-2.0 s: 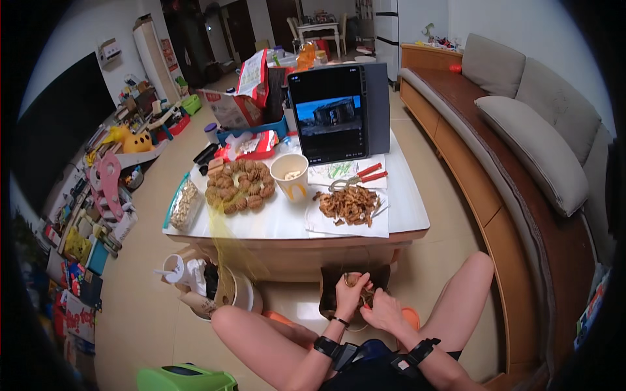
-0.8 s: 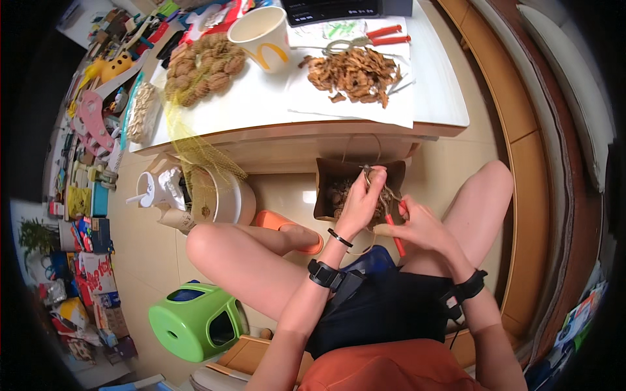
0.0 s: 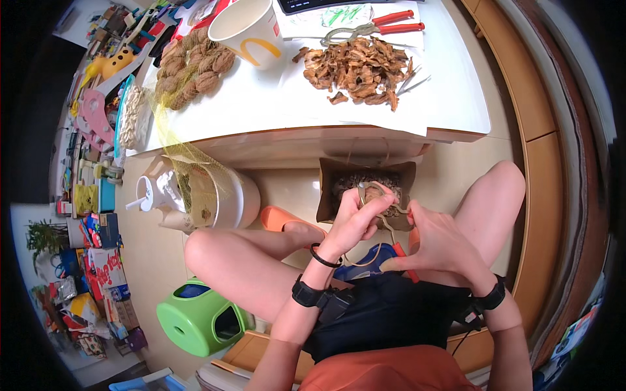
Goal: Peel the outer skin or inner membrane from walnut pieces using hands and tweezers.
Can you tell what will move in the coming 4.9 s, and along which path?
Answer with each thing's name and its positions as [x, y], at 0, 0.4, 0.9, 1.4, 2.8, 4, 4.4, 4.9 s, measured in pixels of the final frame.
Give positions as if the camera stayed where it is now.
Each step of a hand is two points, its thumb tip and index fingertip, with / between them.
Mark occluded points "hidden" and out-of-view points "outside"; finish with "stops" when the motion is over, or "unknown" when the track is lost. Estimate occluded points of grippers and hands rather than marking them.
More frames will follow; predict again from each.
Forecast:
red-handled metal nutcracker: [393, 226] [391, 223] [394, 221] [390, 226] [388, 217] [387, 218] [389, 213] [407, 204]
left hand: [389, 195]/[392, 204] [387, 195]/[390, 202] [382, 187]/[382, 192] [356, 171]/[380, 192] [382, 182]/[380, 187] [386, 188]/[381, 196] [386, 182]/[379, 192] [366, 173]/[385, 175]
right hand: [394, 262]/[419, 226] [396, 254]/[414, 221] [393, 241]/[410, 222] [386, 247]/[410, 221] [394, 233]/[408, 225] [383, 242]/[400, 222] [389, 227]/[402, 223] [412, 220]/[409, 219]

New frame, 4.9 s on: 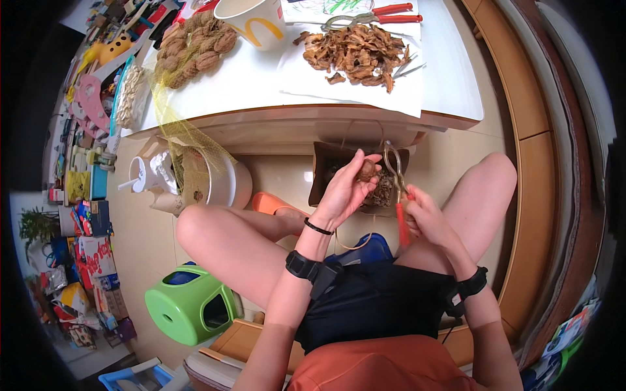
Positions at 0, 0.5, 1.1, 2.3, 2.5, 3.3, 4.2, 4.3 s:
red-handled metal nutcracker: [400, 189] [391, 199] [382, 208] [377, 207] [378, 206] [376, 197] [459, 75] [455, 71]
left hand: [361, 157]/[379, 160] [357, 153]/[373, 163] [347, 156]/[380, 179] [378, 175]/[376, 181] [377, 173]/[375, 182] [370, 155]/[372, 164] [361, 152]/[377, 154] [363, 151]/[377, 152]
right hand: [405, 205]/[403, 204] [392, 214]/[404, 210] [384, 217]/[398, 209] [373, 232]/[393, 203] [372, 227]/[389, 203] [369, 224]/[397, 198] [476, 94]/[478, 93] [472, 78]/[475, 83]

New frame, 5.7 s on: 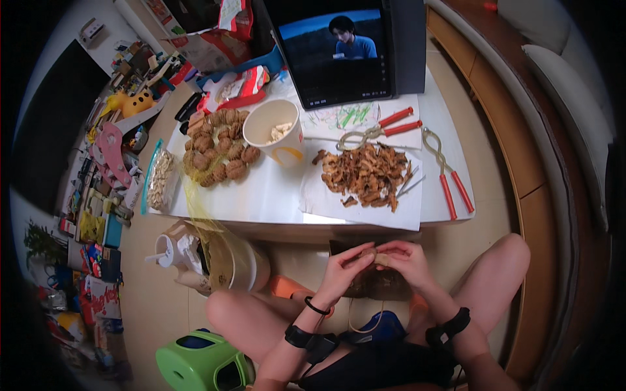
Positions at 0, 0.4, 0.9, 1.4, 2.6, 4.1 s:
walnut: [376, 257] [379, 259] [378, 260] [378, 263] [372, 263] [382, 270]
left hand: [370, 257]/[371, 243] [371, 259]/[375, 246] [373, 255]/[378, 249] [371, 259]/[379, 254] stops
right hand: [383, 258]/[379, 249] [389, 263]/[384, 251] [393, 257]/[389, 248] [385, 267]/[382, 254] [404, 269]/[396, 251] [396, 274]/[385, 258]

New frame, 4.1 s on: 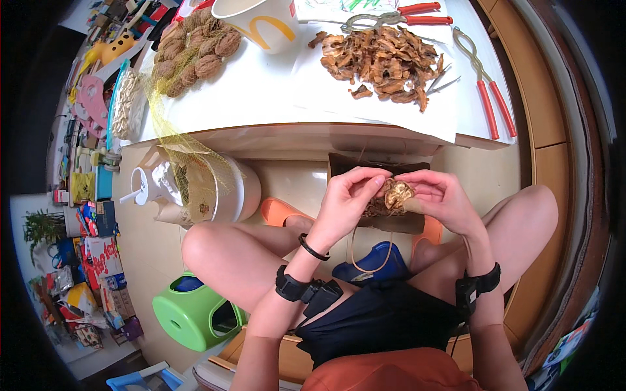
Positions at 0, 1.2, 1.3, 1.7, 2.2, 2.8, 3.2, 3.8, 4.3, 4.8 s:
walnut: [396, 195] [404, 189] [405, 187] [397, 193] [399, 191] [416, 195] [425, 191] [472, 175] hidden hidden
left hand: [381, 182]/[388, 173] [386, 201]/[389, 179] [383, 189]/[390, 174] [388, 196]/[390, 178] [394, 188]/[389, 178] [379, 182]/[385, 169] [391, 194]/[388, 171] [381, 195]/[390, 183] [366, 195]/[371, 185] [383, 179]/[405, 175]
right hand: [413, 201]/[400, 180] [411, 204]/[401, 177] [414, 202]/[405, 172] [410, 202]/[401, 180] [414, 199]/[403, 179] [421, 194]/[413, 181] [407, 188]/[405, 186] [447, 170]/[445, 166] [445, 38]/[436, 60] [395, 199]/[387, 171]

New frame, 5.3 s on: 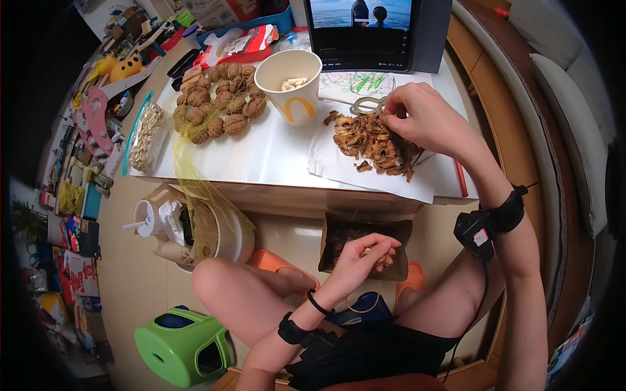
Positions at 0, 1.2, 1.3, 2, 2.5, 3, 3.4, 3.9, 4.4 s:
walnut: hidden hidden hidden [389, 242] [387, 236] [385, 241] [381, 241] [384, 251] [386, 255]
left hand: [388, 241]/[398, 245] [331, 130]/[330, 129] [328, 131]/[328, 131] [377, 241]/[388, 232] [377, 245]/[380, 221] [373, 241]/[380, 230] [379, 251]/[378, 230] [389, 262]/[387, 238] [388, 265]/[385, 236]
right hand: [395, 113]/[396, 113] [389, 235]/[388, 232] [389, 234]/[388, 231] [397, 252]/[392, 232] [396, 246]/[392, 222] [394, 253]/[393, 232] [396, 250]/[389, 230] [396, 245]/[388, 238] [400, 259]/[393, 244]

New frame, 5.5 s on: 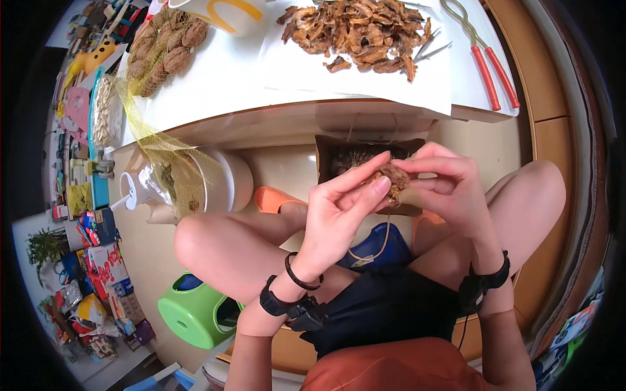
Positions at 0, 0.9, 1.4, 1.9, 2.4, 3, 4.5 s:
walnut: [390, 183] [391, 165] [386, 168] [407, 191] [408, 200] [410, 182] [404, 195]
left hand: [381, 188]/[382, 158] [381, 175]/[381, 143] [382, 176]/[391, 156] [400, 199]/[409, 174] [403, 203]/[412, 185] [389, 182]/[406, 169] [408, 197]/[421, 179]
right hand: [408, 192]/[398, 165] [408, 175]/[401, 149] [402, 187]/[401, 152] [414, 207]/[399, 165] [416, 219]/[415, 174] [435, 219]/[435, 167] [431, 212]/[426, 200]

